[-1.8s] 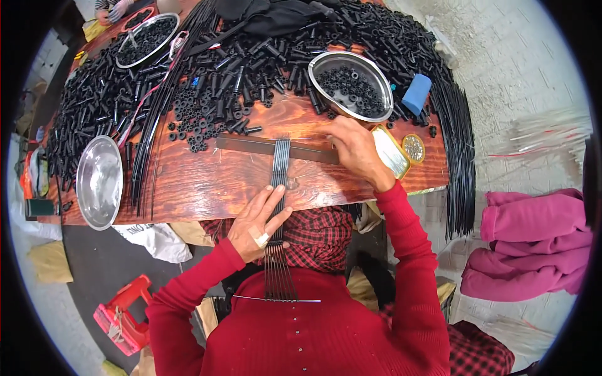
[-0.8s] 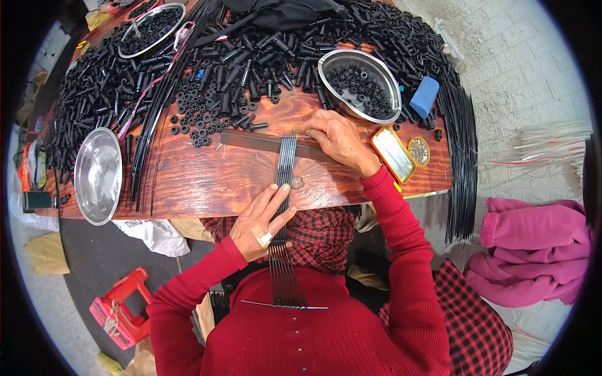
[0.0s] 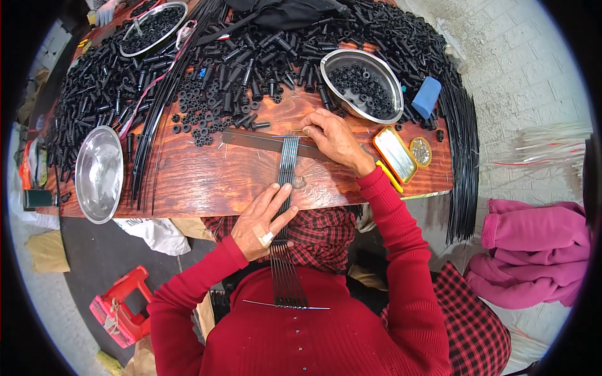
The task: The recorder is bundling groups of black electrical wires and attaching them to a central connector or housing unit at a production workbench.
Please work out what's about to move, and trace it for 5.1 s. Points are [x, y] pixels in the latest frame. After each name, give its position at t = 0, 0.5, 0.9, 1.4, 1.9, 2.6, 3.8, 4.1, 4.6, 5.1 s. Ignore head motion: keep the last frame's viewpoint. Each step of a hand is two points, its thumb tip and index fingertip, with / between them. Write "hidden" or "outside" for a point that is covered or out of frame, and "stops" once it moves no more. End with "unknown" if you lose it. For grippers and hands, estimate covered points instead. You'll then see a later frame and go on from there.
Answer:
bundle of thin black rods: [281, 224] [281, 224] [282, 220] [282, 215] [282, 208] [284, 202] [338, 188] [344, 194] [347, 199] [312, 248]
right hand: [308, 129]/[307, 126] [305, 130]/[300, 127] [298, 130]/[291, 126] [328, 144]/[322, 134] [288, 264]/[275, 251] [279, 253]/[276, 246] [389, 128]/[373, 126] [384, 143]/[370, 137] [394, 139]/[376, 147] [325, 293]/[322, 272]

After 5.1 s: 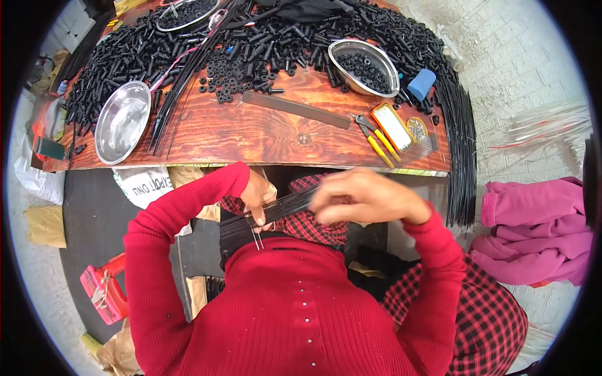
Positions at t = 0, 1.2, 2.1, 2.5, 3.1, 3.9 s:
bundle of thin black rods: [315, 195] [341, 212] [343, 201] [346, 158] [304, 119] [303, 156]
long flat brown strip: [297, 109] [307, 107] [303, 97] [298, 95] stops
left hand: [261, 227]/[266, 229] [295, 109]/[302, 97] [252, 97]/[259, 88] [212, 116]/[222, 107] [291, 43]/[301, 38] [319, 69]/[324, 70]
right hand: [326, 225]/[324, 210] [281, 221]/[291, 230] [297, 204]/[307, 213] [319, 147]/[324, 160] [288, 53]/[279, 74] [304, 95]/[293, 109]

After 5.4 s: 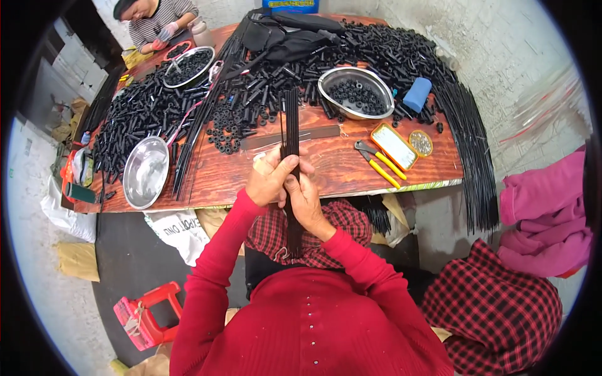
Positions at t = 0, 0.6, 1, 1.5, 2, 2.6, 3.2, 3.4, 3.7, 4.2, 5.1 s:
bundle of thin black rods: [293, 174] [294, 168] [298, 166] [300, 262] [301, 281] [302, 275] [301, 272] [301, 273] [302, 273] [302, 270] [305, 265]
left hand: [292, 155]/[300, 151] [297, 150]/[309, 145] [277, 138]/[305, 142] [309, 180]/[320, 181] [308, 201]/[322, 197] [276, 183]/[288, 173] [280, 179]/[292, 175] [280, 180]/[292, 176] [282, 181]/[293, 177] [282, 182]/[291, 179] [262, 124]/[268, 121]
right hand: [288, 173]/[281, 184] [295, 121]/[294, 113] [291, 118]/[282, 122] [332, 319]/[302, 298] [307, 224]/[301, 221] [299, 212]/[292, 214] [295, 207]/[284, 203] [296, 206]/[287, 201] [298, 208]/[289, 201] [293, 204]/[284, 199] [300, 198]/[297, 203]

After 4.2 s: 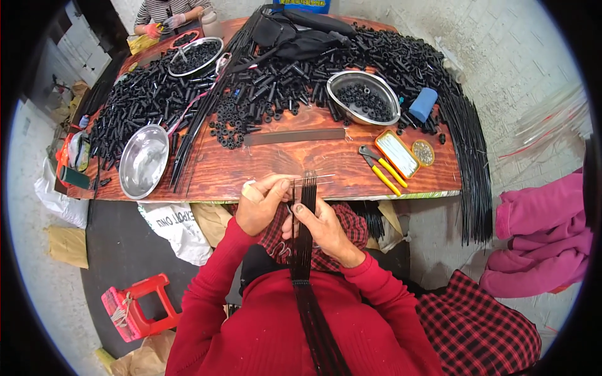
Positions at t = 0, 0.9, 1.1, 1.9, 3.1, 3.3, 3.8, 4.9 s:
bundle of thin black rods: [301, 273] [302, 268] [305, 266] [313, 262] stops
black plastic flanged tube: hidden hidden hidden hidden hidden hidden [317, 104] [309, 138]
left hand: [286, 183]/[295, 180] [268, 121]/[273, 118] [302, 102]/[308, 100] [353, 96]/[354, 90] [289, 114]/[296, 110] [292, 115]/[296, 110] [319, 106]/[319, 99] [304, 134]/[313, 134]
right hand: [297, 205]/[287, 200] [302, 200]/[298, 205] [305, 199]/[301, 203] [313, 195]/[310, 200] [309, 195]/[306, 200] [308, 194]/[305, 199] [307, 194]/[303, 198] [308, 200]/[305, 204]

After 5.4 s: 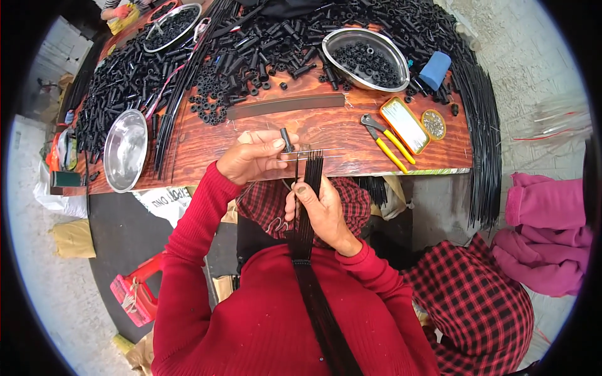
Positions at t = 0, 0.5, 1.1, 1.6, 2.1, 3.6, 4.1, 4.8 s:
black plastic flanged tube: [287, 140] [283, 143] [287, 145] [285, 149] [285, 150] [288, 148] [283, 149] [276, 148]
left hand: [278, 143]/[294, 138] [278, 147]/[289, 143] [278, 141]/[292, 140] [279, 142]/[288, 146] [281, 141]/[282, 149] [279, 162]/[289, 144] [278, 163]/[286, 148] [272, 165]/[276, 148]
right hand: [299, 183]/[295, 186] [300, 183]/[296, 185] [301, 181]/[296, 184] [299, 182]/[295, 183] [296, 181]/[292, 185] [292, 182]/[287, 180] [293, 179]/[287, 174] [286, 184]/[286, 177]

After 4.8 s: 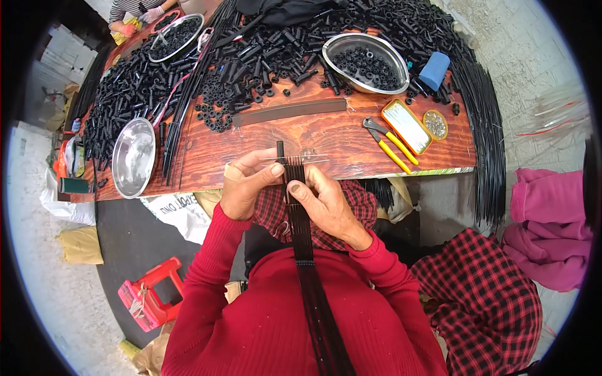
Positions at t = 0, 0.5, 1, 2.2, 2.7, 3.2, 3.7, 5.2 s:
black plastic flanged tube: [280, 152] [279, 153] [278, 155] [269, 159] [271, 159] [272, 158] [271, 156] [274, 162]
left hand: [277, 169]/[280, 152] [275, 168]/[280, 151] [272, 169]/[278, 153] [264, 174]/[268, 157] [266, 173]/[272, 157] [268, 173]/[271, 158] [268, 172]/[270, 156] [269, 176]/[277, 163]
right hand: [290, 186]/[290, 181] [291, 185]/[292, 184] [290, 186]/[289, 183] [280, 190]/[299, 196] [284, 189]/[289, 197] [284, 186]/[295, 199] [285, 184]/[297, 200] [288, 183]/[273, 173]

